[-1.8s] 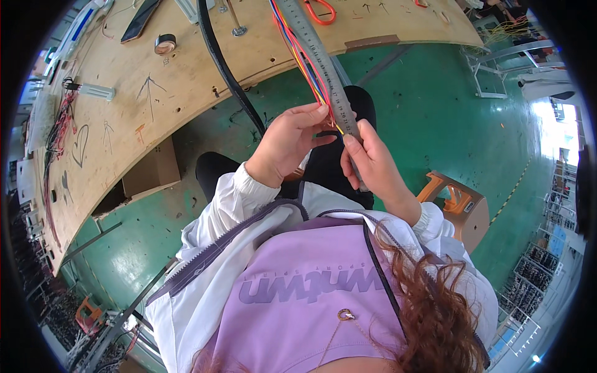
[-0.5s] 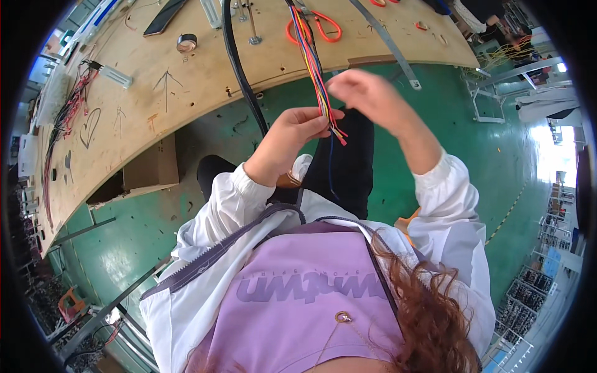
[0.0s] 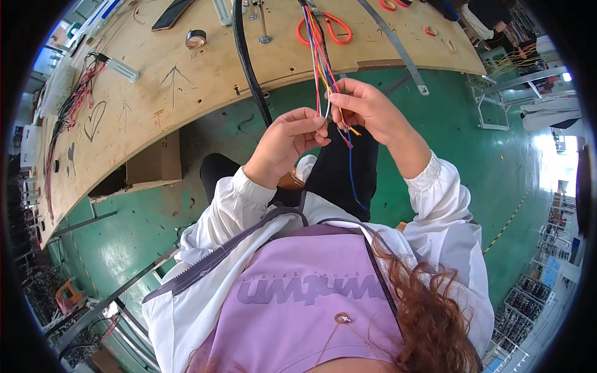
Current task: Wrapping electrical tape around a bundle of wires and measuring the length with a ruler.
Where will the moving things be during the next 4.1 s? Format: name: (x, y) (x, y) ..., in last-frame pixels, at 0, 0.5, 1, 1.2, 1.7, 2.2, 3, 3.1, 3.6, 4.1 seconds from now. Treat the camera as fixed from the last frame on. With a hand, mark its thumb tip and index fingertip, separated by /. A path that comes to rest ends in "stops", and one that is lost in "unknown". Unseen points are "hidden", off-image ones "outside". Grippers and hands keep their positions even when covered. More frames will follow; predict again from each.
black-wrapped bundle of colored wires: (316, 48) (313, 50) (306, 51) (306, 51) (306, 32) (339, 51) (338, 30) (331, 24) (324, 15) (305, 9)
left hand: (318, 117)/(319, 122) (323, 121)/(328, 125) (324, 133)/(326, 134) (323, 137)/(319, 136) (298, 6)/outside (337, 67)/(332, 58) (362, 43)/(358, 52) (361, 40)/(354, 50) (338, 10)/(348, 4) outside
right hand: (332, 94)/(332, 103) (323, 102)/(323, 109) (329, 115)/(317, 112) (321, 105)/(311, 107) (321, 108)/(321, 111) (351, 79)/(348, 92) (368, 56)/(371, 44) (371, 48)/(370, 39) (358, 43)/(359, 52) (379, 40)/(371, 53)

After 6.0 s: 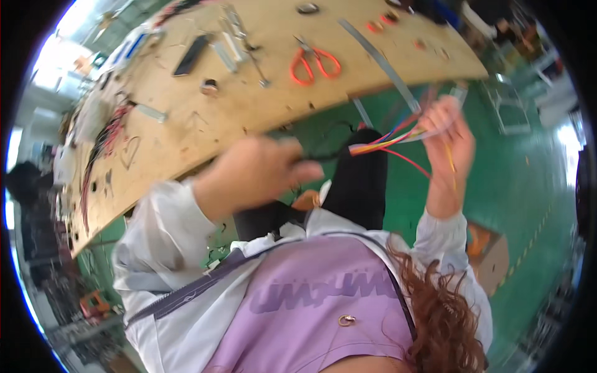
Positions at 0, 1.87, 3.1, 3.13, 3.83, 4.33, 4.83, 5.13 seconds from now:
black-wrapped bundle of colored wires: (359, 149) (362, 183) (370, 183) (369, 182) (356, 183) (362, 178) stops
left hand: (308, 155)/(289, 154) (350, 201)/(346, 211) (357, 196)/(353, 208) (357, 195)/(353, 208) (341, 197)/(339, 211) (351, 192)/(346, 205) stops
right hand: (452, 110)/(447, 118) (388, 148)/(394, 145) (390, 140)/(390, 142) (390, 140)/(390, 141) (388, 141)/(388, 143) (389, 139)/(392, 139) (406, 141)/(391, 132) (392, 137)/(388, 138)

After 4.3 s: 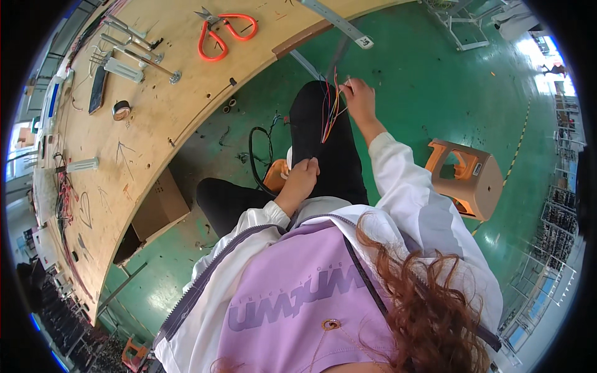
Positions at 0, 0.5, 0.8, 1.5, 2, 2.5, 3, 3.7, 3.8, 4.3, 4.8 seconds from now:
black-wrapped bundle of colored wires: (325, 137) (323, 138) (327, 139) (333, 127) (335, 128) (326, 134) (324, 143) (322, 148) stops
left hand: (316, 158)/(315, 173) (314, 160)/(313, 176) (318, 162)/(318, 177) (324, 145)/(325, 160) (319, 147)/(322, 165) (307, 159)/(312, 171) (310, 167)/(311, 179) (311, 172)/(311, 186) stops
right hand: (342, 87)/(345, 85) (363, 84)/(342, 79) (345, 84)/(341, 86) (346, 79)/(344, 80) (346, 86)/(344, 88) (345, 85)/(344, 86) (344, 97)/(345, 94) (335, 100)/(333, 99) (336, 99)/(335, 98) (334, 94)/(335, 96) (334, 93)/(337, 93)

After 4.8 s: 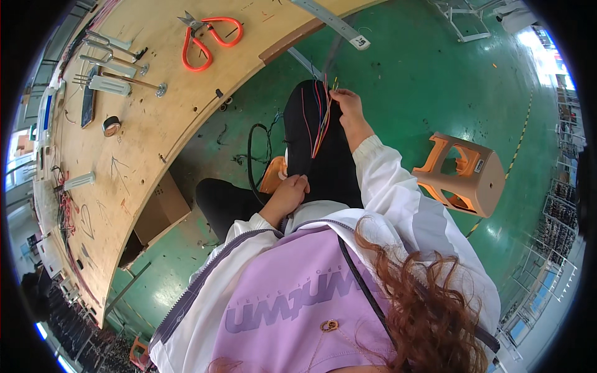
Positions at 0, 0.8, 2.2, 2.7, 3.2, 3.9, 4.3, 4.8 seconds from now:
black-wrapped bundle of colored wires: (314, 152) (316, 153) (312, 162) (314, 163) (291, 143) (267, 150) (247, 155) (241, 152)
left hand: (306, 177)/(307, 192) (306, 177)/(307, 193) (298, 185)/(296, 201) (300, 186)/(298, 199) (272, 163)/(268, 147) (253, 140)/(286, 150) (239, 148)/(265, 157) (237, 145)/(249, 142)
right hand: (329, 91)/(332, 90) (320, 94)/(328, 87) (335, 101)/(335, 102) (314, 109)/(322, 108) (317, 104)/(315, 103) (274, 114)/(263, 105) (252, 141)/(252, 108) (254, 129)/(266, 115)

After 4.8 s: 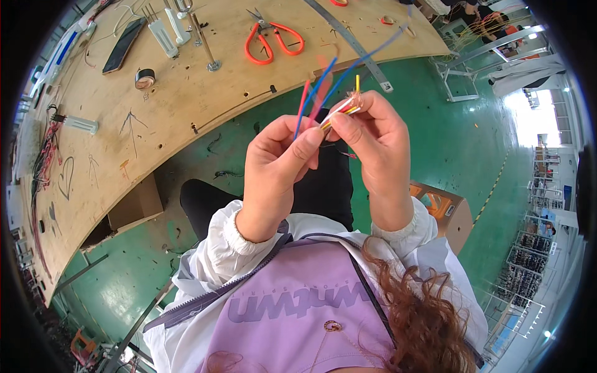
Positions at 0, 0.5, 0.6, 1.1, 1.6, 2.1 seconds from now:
black-wrapped bundle of colored wires: (312, 135) (295, 136) (298, 140) (330, 142) (325, 159) (327, 151)
left hand: (313, 128)/(318, 130) (298, 124)/(305, 133) (302, 126)/(309, 135) (333, 142)/(334, 157) (325, 164)/(315, 148) (320, 167)/(307, 167)
right hand: (336, 119)/(342, 113) (342, 128)/(334, 114) (337, 126)/(332, 116) (374, 108)/(364, 114) (362, 116)/(356, 117) (342, 111)/(342, 113)

